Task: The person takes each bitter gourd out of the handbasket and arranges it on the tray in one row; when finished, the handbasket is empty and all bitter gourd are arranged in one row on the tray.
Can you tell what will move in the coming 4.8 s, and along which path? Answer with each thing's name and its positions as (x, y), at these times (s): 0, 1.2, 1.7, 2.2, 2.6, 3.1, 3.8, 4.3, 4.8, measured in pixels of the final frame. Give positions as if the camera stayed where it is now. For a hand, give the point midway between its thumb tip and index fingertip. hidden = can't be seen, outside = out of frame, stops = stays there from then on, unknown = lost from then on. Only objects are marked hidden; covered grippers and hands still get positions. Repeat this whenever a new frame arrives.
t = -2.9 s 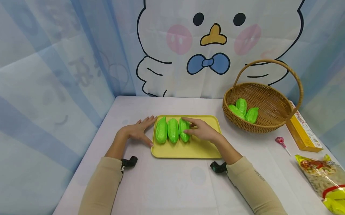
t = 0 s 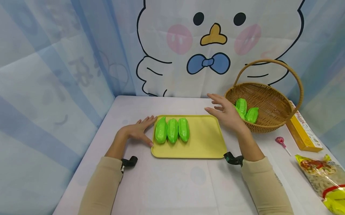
green bitter gourd: (252, 115) (252, 115) (252, 115) (252, 115) (252, 115) (251, 115) (252, 115) (254, 108) (251, 99)
right hand: (207, 102) (244, 92) (247, 95) (249, 99) (250, 103) (249, 109) (248, 111) (251, 102) (246, 95)

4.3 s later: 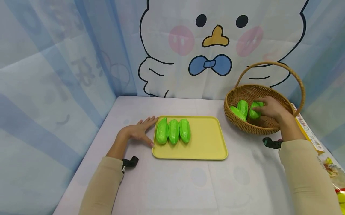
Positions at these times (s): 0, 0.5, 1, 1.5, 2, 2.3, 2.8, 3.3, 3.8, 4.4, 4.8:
green bitter gourd: (256, 110) (252, 100) (245, 96) (236, 96) (230, 95) (222, 98) (211, 109) (206, 115) (201, 121) (198, 126) (196, 129)
right hand: (252, 104) (248, 97) (240, 92) (233, 95) (227, 94) (220, 98) (209, 108) (205, 113) (199, 119) (195, 124) (194, 126)

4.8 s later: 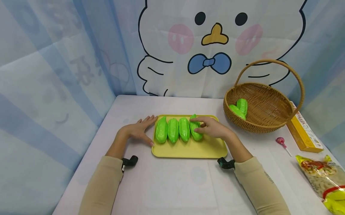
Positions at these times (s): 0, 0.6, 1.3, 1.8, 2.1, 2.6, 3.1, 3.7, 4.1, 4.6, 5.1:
right hand: (193, 125) (193, 124) (193, 125) (193, 124) (195, 119) (204, 107) (220, 98) (232, 93) (236, 94) (239, 95) (239, 100)

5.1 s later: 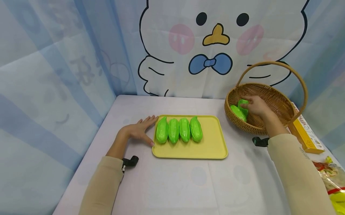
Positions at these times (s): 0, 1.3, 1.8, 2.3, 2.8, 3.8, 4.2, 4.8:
green bitter gourd: (243, 107) (247, 104) (251, 99) (247, 95) (237, 92) (213, 109) (210, 114) (208, 121)
right hand: (240, 101) (245, 100) (247, 94) (244, 90) (234, 87) (212, 106) (209, 112) (207, 117)

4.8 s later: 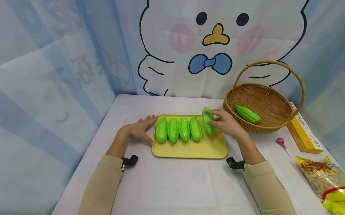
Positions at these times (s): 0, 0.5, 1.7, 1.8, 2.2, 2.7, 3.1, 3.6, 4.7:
green bitter gourd: (208, 121) (207, 125) (206, 129) stops
right hand: (206, 117) (205, 121) (203, 123) (204, 123) (204, 123) (205, 117) (211, 109) (226, 99) (244, 96)

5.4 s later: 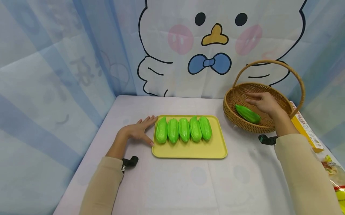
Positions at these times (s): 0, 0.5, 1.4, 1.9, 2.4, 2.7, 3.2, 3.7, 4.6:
green bitter gourd: (248, 114) (248, 114) (248, 115) (247, 114) (245, 109) (246, 108) (245, 98) (235, 93) (223, 105)
right hand: (246, 97) (246, 102) (245, 108) (244, 108) (244, 104) (244, 101) (243, 93) (236, 89) (223, 101)

